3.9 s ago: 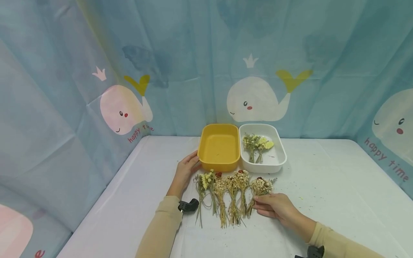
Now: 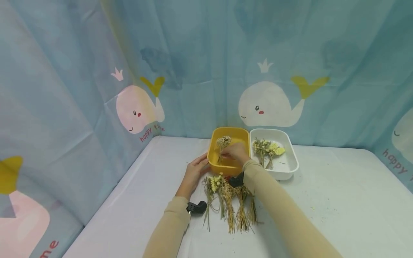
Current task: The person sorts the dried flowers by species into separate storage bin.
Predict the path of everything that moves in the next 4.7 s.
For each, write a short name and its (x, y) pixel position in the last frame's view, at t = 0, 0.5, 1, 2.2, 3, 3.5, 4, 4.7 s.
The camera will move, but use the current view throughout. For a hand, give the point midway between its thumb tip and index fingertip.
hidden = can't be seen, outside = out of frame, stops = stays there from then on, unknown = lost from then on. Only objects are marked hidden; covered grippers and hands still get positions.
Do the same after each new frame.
cream and red dried flower bunch: (252, 198) (252, 198) (252, 198) (252, 198) (252, 198) (252, 198) (253, 192) (254, 188)
right hand: (218, 153) (217, 156) (220, 152) (253, 181) (254, 195) (252, 203) (248, 204) (251, 202)

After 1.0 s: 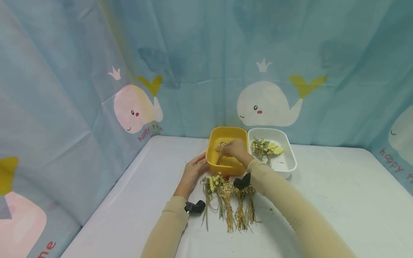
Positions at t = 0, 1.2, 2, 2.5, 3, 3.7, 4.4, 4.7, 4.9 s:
cream and red dried flower bunch: (250, 195) (250, 195) (250, 195) (250, 195) (251, 192) (252, 187) (241, 166) (234, 152) (229, 149)
right hand: (219, 152) (252, 180) (253, 195) (250, 203) (247, 203) (250, 201) (239, 177) (231, 163) (227, 159)

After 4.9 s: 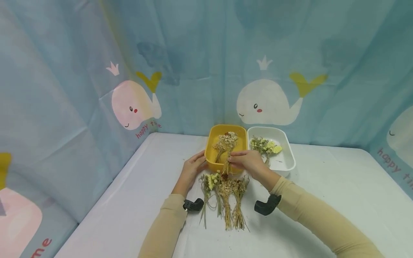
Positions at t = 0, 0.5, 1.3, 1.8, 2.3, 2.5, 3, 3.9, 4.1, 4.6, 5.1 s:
cream and red dried flower bunch: (229, 147) (222, 142) (220, 144) stops
right hand: (226, 157) (219, 149) (213, 151) (213, 151) (220, 153) (225, 160) (236, 181) (239, 203) (237, 202) (234, 200) (230, 199)

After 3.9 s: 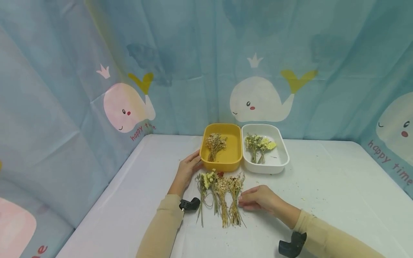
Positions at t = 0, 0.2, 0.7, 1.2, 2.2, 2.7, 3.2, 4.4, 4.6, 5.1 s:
cream and red dried flower bunch: (235, 194) (234, 194) (232, 193) (228, 190) (235, 189) (236, 177) (232, 157) (223, 138) stops
right hand: (235, 200) (233, 199) (230, 198) (226, 196) (230, 195) (234, 181) (231, 160) (221, 139) stops

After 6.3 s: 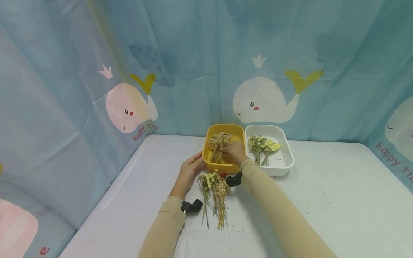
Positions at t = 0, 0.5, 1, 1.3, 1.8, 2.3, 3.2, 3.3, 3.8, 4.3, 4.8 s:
cream and red dried flower bunch: (221, 196) (221, 196) (221, 196) (221, 196) (221, 196) (221, 196) (217, 194) (217, 194) (213, 192) stops
right hand: (217, 151) (220, 147) (223, 160) (224, 173) (224, 191) (221, 205) (215, 200) (214, 200) (211, 198) (209, 197) (207, 201)

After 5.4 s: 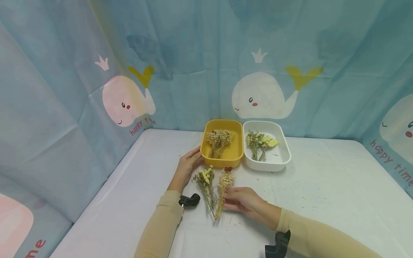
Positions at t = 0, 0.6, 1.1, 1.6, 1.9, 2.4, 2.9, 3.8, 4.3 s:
cream and red dried flower bunch: (224, 188) (236, 184) (240, 173) (243, 169) (246, 170) (247, 170) (244, 164) (231, 141) (223, 134)
yellow dried flower sprigs with green stems: (206, 183) (210, 185) (215, 185) stops
right hand: (220, 196) (233, 190) (237, 180) (240, 177) (244, 177) (243, 178) (241, 171) (230, 148) (222, 139)

